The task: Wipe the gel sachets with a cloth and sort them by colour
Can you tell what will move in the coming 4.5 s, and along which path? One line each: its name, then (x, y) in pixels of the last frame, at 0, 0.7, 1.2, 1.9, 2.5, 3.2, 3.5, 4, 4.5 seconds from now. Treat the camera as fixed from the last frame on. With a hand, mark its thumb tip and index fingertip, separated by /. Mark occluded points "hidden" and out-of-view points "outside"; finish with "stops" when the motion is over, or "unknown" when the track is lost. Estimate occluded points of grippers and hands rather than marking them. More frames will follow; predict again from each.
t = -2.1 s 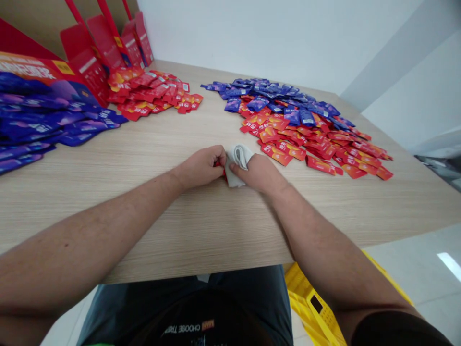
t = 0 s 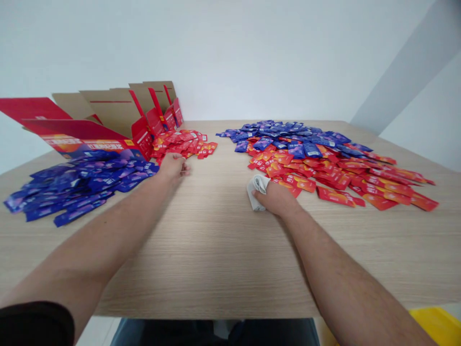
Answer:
folded white cloth: (257, 191) (253, 198) (253, 199) (261, 197) (263, 185) (259, 192) (243, 200) (264, 188) (261, 184)
red gel sachet: hidden (260, 159) (254, 162) (235, 202) (239, 205) (235, 203) (227, 207) (237, 202) (237, 205)
left hand: (195, 161)/(189, 160) (254, 166)/(246, 163) (247, 169)/(243, 169) (219, 198)/(215, 206) (227, 200)/(223, 202) stops
right hand: (255, 191)/(262, 191) (253, 201)/(255, 198) (253, 201)/(254, 198) (255, 199)/(255, 198) (252, 191)/(258, 190) (250, 194)/(258, 193) (244, 199)/(250, 197) (254, 190)/(261, 188) (252, 189)/(257, 185)

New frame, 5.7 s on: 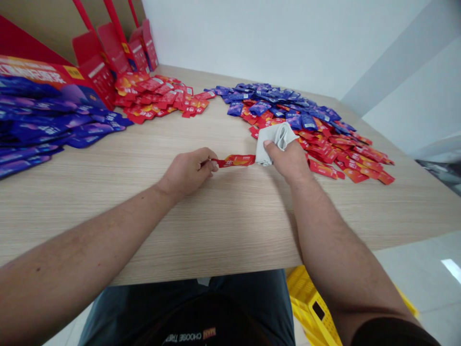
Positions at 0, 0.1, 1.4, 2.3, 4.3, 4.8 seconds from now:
folded white cloth: (274, 142) (276, 141) (261, 158) (254, 159) (243, 168) (242, 168)
red gel sachet: (236, 161) (235, 165) (237, 174) (226, 170) hidden hidden
left hand: (213, 165)/(218, 165) (212, 169)/(217, 168) (216, 175)/(217, 172) (204, 167)/(205, 162) (256, 146)/(259, 146) (262, 147)/(260, 147)
right hand: (267, 142)/(273, 136) (269, 140)/(274, 134) (249, 160)/(256, 159) (251, 159)/(259, 162) (245, 169)/(244, 166) (243, 170)/(239, 164)

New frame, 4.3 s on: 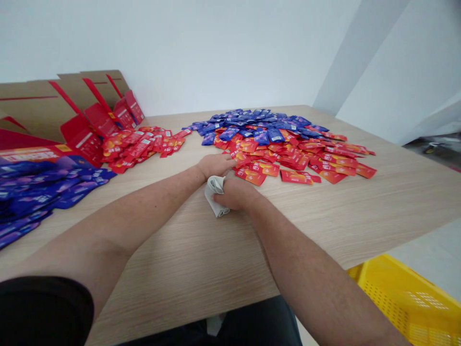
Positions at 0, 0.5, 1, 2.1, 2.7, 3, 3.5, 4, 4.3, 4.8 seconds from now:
folded white cloth: (215, 195) (216, 194) (216, 197) (219, 184) (199, 200) (215, 186) (200, 202) (222, 184) (220, 185) (234, 178)
red gel sachet: (250, 176) (250, 173) (197, 182) (197, 205) (184, 214) (193, 205) (183, 216) (196, 204) (193, 207) (199, 202)
left hand: (229, 170)/(234, 169) (233, 169)/(234, 170) (179, 186)/(180, 185) (188, 206)/(181, 205) (192, 209)/(184, 207) (190, 207)/(184, 207) (190, 212)/(184, 209) (188, 210)/(182, 209) (187, 211)/(182, 210) (186, 207)/(182, 207)
right hand: (215, 196)/(218, 192) (215, 197)/(215, 191) (213, 200)/(220, 197) (212, 188)/(221, 186) (195, 199)/(204, 194) (204, 191)/(214, 188) (195, 202)/(206, 199) (215, 189)/(224, 187) (217, 189)/(223, 185) (225, 183)/(233, 180)

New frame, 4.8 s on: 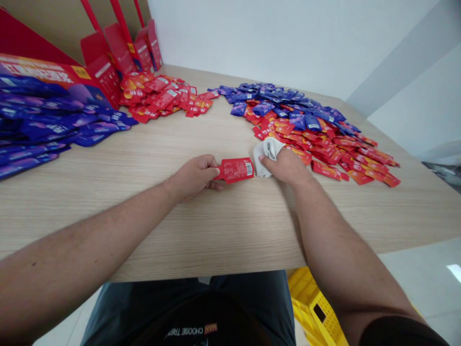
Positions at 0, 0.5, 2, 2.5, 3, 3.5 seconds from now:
folded white cloth: (267, 156) (276, 142) (251, 160) (232, 171) (262, 157) (258, 155)
red gel sachet: (236, 170) (236, 162) (229, 175) (220, 181) (238, 175) (235, 177)
left hand: (220, 173)/(217, 172) (214, 165)/(216, 165) (218, 178)/(218, 172) stops
right hand: (258, 158)/(263, 158) (269, 142)/(274, 135) (239, 162)/(245, 162) (231, 170)/(238, 169) (252, 159)/(257, 158) (249, 158)/(253, 154)

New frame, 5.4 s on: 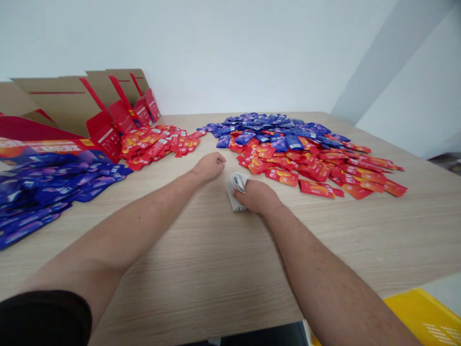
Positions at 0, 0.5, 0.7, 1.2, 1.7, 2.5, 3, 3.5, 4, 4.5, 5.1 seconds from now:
folded white cloth: (237, 190) (235, 191) (235, 190) (232, 192) (230, 196) (236, 188) (218, 202) (229, 195) (240, 187) (221, 201) (254, 175)
red gel sachet: hidden (251, 154) (237, 163) (200, 184) (208, 207) (212, 204) (202, 210) (208, 205) (215, 206) (202, 210) (213, 197)
right hand: (234, 191)/(241, 189) (234, 192)/(239, 189) (234, 191)/(239, 188) (229, 195)/(234, 190) (225, 198)/(228, 194) (226, 194)/(233, 191) (218, 200)/(227, 197) (222, 199)/(230, 196) (226, 193)/(234, 186) (218, 199)/(225, 194) (245, 177)/(254, 172)

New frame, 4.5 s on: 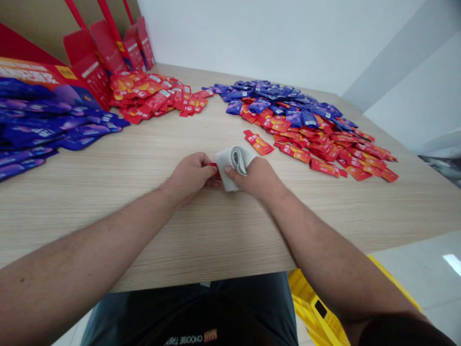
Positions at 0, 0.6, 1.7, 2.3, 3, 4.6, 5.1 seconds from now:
folded white cloth: (233, 167) (269, 146) (251, 154) (252, 156) (241, 165) (258, 156) (255, 157)
red gel sachet: (215, 173) (228, 161) (226, 172) (227, 171) (222, 180) (200, 137) (113, 65)
left hand: (219, 170)/(212, 167) (207, 162)/(207, 159) (214, 173)/(212, 166) (214, 179)/(212, 175) (214, 182)/(212, 176) (186, 145)/(172, 138) (120, 56)/(97, 56)
right hand: (233, 164)/(237, 162) (261, 146)/(268, 142) (240, 160)/(245, 156) (245, 161)/(250, 158) (237, 166)/(241, 161) (252, 157)/(257, 158) (250, 157)/(256, 163)

